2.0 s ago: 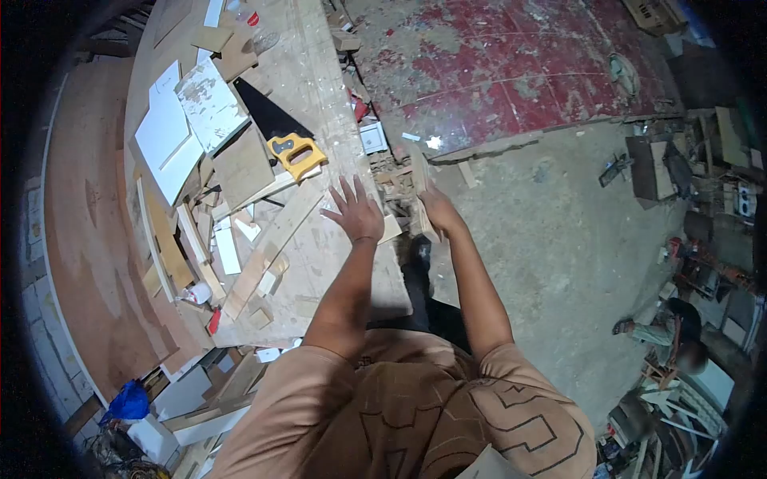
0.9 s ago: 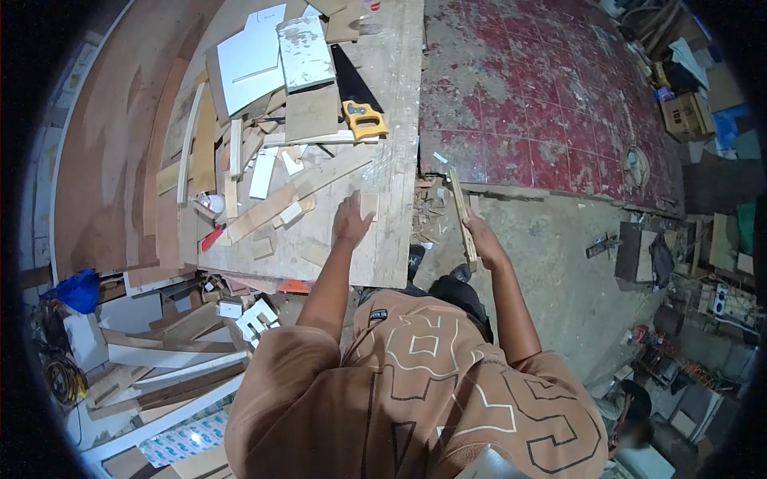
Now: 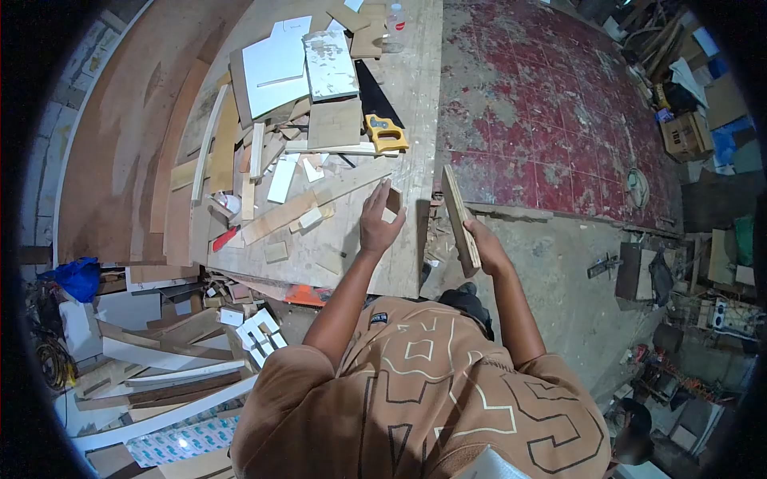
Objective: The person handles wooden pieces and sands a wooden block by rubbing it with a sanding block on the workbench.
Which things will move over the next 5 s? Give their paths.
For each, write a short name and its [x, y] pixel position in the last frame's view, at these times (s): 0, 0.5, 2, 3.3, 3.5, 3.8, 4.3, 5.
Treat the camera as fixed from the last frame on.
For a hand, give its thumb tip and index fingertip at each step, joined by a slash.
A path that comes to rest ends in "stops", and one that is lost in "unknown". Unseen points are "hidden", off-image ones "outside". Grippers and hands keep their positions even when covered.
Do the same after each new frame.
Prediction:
long wooden sanding block with dark red sandpaper: [460, 222] [450, 213] [451, 216] [453, 217] [457, 218] [476, 225] [502, 246] [504, 254]
small pale wooden block: [392, 201] [380, 194] [371, 204] [371, 210] [384, 216] [402, 229] [398, 231] [421, 227]
left hand: [401, 210]/[386, 179] [382, 206]/[374, 174] [354, 204]/[354, 183] [384, 214]/[373, 199] [401, 225]/[378, 202] [408, 238]/[393, 213] [396, 243]/[397, 219] [420, 240]/[424, 219]
right hand: [469, 217]/[458, 220] [462, 211]/[448, 220] [464, 215]/[448, 223] [464, 213]/[449, 224] [472, 218]/[452, 221] [495, 229]/[468, 224] [521, 252]/[494, 242] [521, 259]/[495, 253]

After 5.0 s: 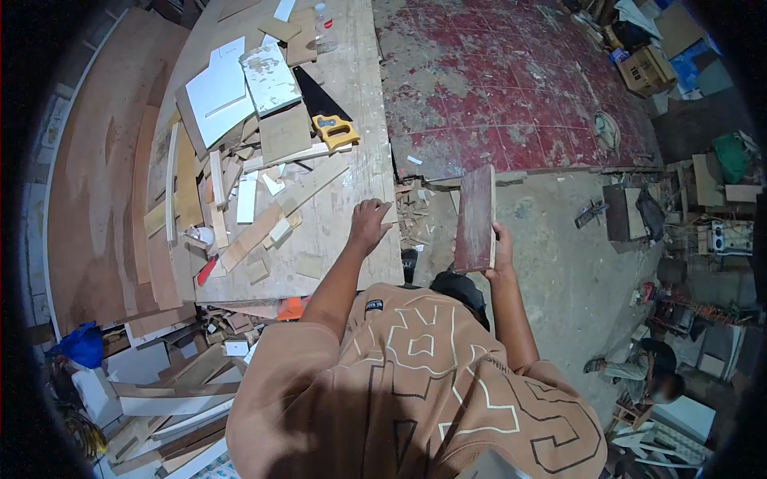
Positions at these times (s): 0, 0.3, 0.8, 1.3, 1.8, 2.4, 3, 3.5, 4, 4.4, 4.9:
long wooden sanding block with dark red sandpaper: [476, 219] [477, 220] [474, 209] [469, 208] [447, 213] [412, 202] [414, 199] [415, 199] [414, 194] [418, 230] [418, 236]
left hand: [391, 226]/[390, 204] [397, 224]/[395, 201] [384, 186]/[372, 171] [390, 186]/[381, 171] [385, 188]/[375, 173] stops
right hand: [494, 221]/[466, 220] [496, 223]/[466, 220] [496, 209]/[463, 206] [486, 207]/[458, 210] [444, 222]/[449, 209] [399, 223]/[415, 198] [402, 225]/[415, 198] [404, 221]/[417, 197] [400, 221]/[415, 196] [403, 256]/[416, 230] [403, 264]/[414, 235]

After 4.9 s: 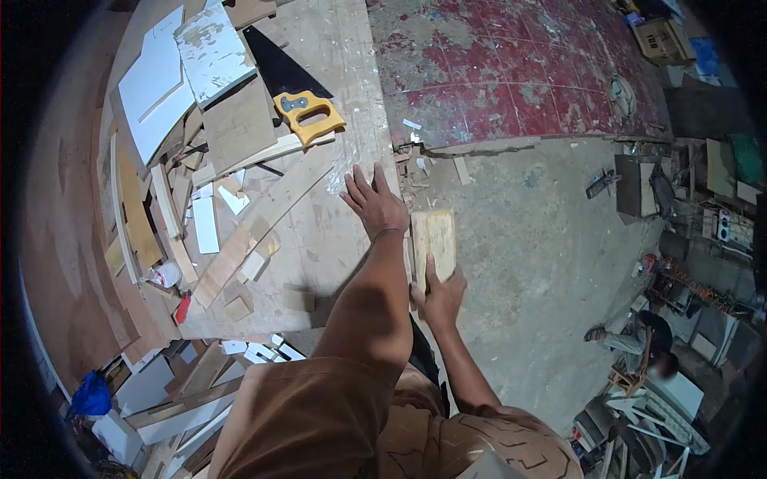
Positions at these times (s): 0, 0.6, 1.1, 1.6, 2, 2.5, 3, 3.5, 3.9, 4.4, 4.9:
long wooden sanding block with dark red sandpaper: [434, 254] [430, 222] [430, 232] [431, 239] [430, 269] [426, 272] [425, 267] [423, 269] [434, 210] [432, 211] [432, 220]
right hand: [416, 290]/[429, 256] [413, 258]/[428, 222] [415, 266]/[429, 232] [420, 273]/[432, 238] [417, 300]/[432, 266] [417, 299]/[429, 265] [417, 298]/[431, 265] [419, 292]/[430, 261] [415, 234]/[441, 206] [408, 247]/[433, 215] [411, 256]/[432, 222]

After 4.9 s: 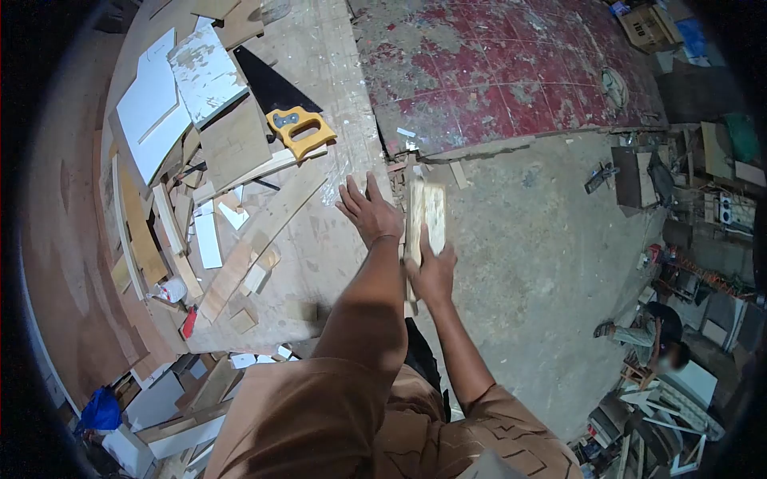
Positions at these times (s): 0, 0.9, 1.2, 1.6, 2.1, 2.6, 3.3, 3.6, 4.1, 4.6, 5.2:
long wooden sanding block with dark red sandpaper: [427, 225] [431, 255] [427, 241] [435, 226] [430, 230] [428, 227] [450, 245] [434, 239] [434, 245] [438, 250] [430, 221]
right hand: [408, 261]/[427, 227] [439, 257]/[425, 258] [428, 240]/[424, 232] [417, 221]/[434, 220] [412, 234]/[424, 225] [405, 239]/[410, 226] [420, 223]/[440, 236] [416, 217]/[423, 232] [436, 234]/[435, 249] [438, 235]/[435, 249] [411, 223]/[427, 223]

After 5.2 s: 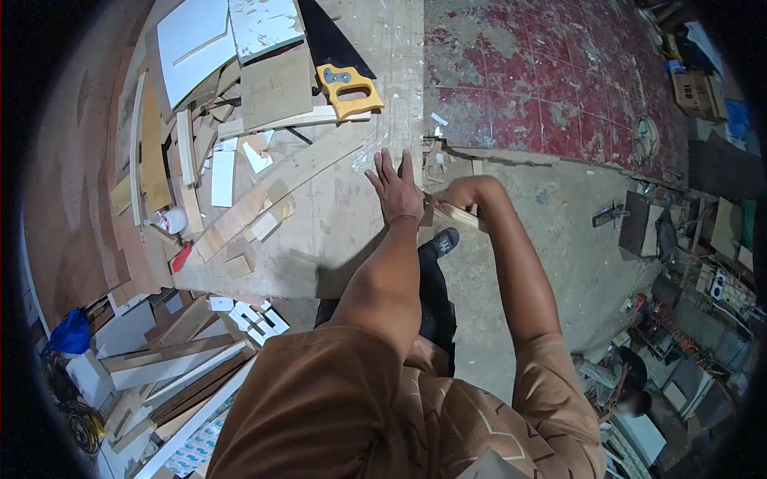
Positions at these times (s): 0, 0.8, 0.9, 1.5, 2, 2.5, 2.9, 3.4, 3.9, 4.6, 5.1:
long wooden sanding block with dark red sandpaper: [453, 213] [449, 213] [450, 213] [448, 208] [450, 216] [444, 227] [448, 236] [437, 230] [453, 234] [449, 213] [446, 222]
right hand: [435, 210]/[448, 214] [429, 210]/[440, 206] [433, 209]/[443, 205] [438, 212]/[430, 203] [432, 206]/[444, 216] [435, 199]/[443, 214] [442, 206]/[443, 226] [441, 196]/[434, 216] [441, 214]/[451, 222] [422, 208]/[438, 203] [430, 205]/[442, 219]

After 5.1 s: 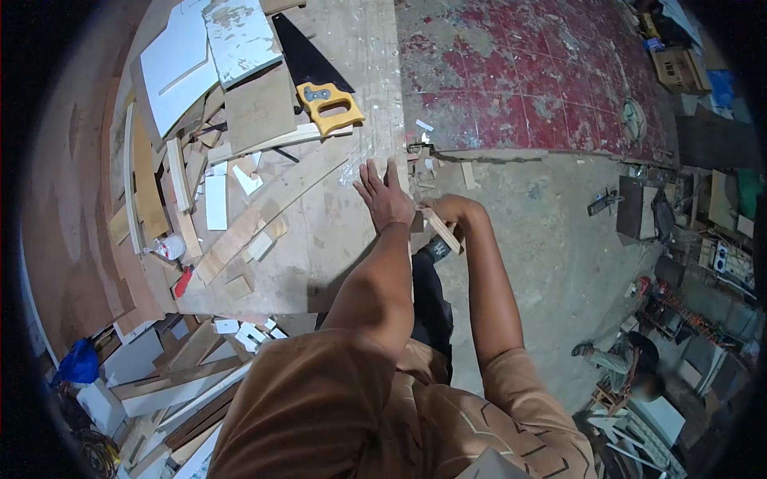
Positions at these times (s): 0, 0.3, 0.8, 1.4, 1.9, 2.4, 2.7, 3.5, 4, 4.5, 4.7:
long wooden sanding block with dark red sandpaper: [436, 226] [435, 235] [429, 232] [432, 226] [435, 216] [433, 228] [436, 205] [450, 207] [431, 249] [432, 244] [432, 252]
right hand: [418, 211]/[433, 223] [424, 210]/[432, 227] [431, 209]/[422, 228] [424, 238]/[434, 218] [419, 245]/[432, 217] [420, 263]/[432, 235] [417, 238]/[431, 209] [464, 203]/[453, 198] [448, 236]/[424, 240] [454, 234]/[427, 233] [456, 244]/[430, 237]

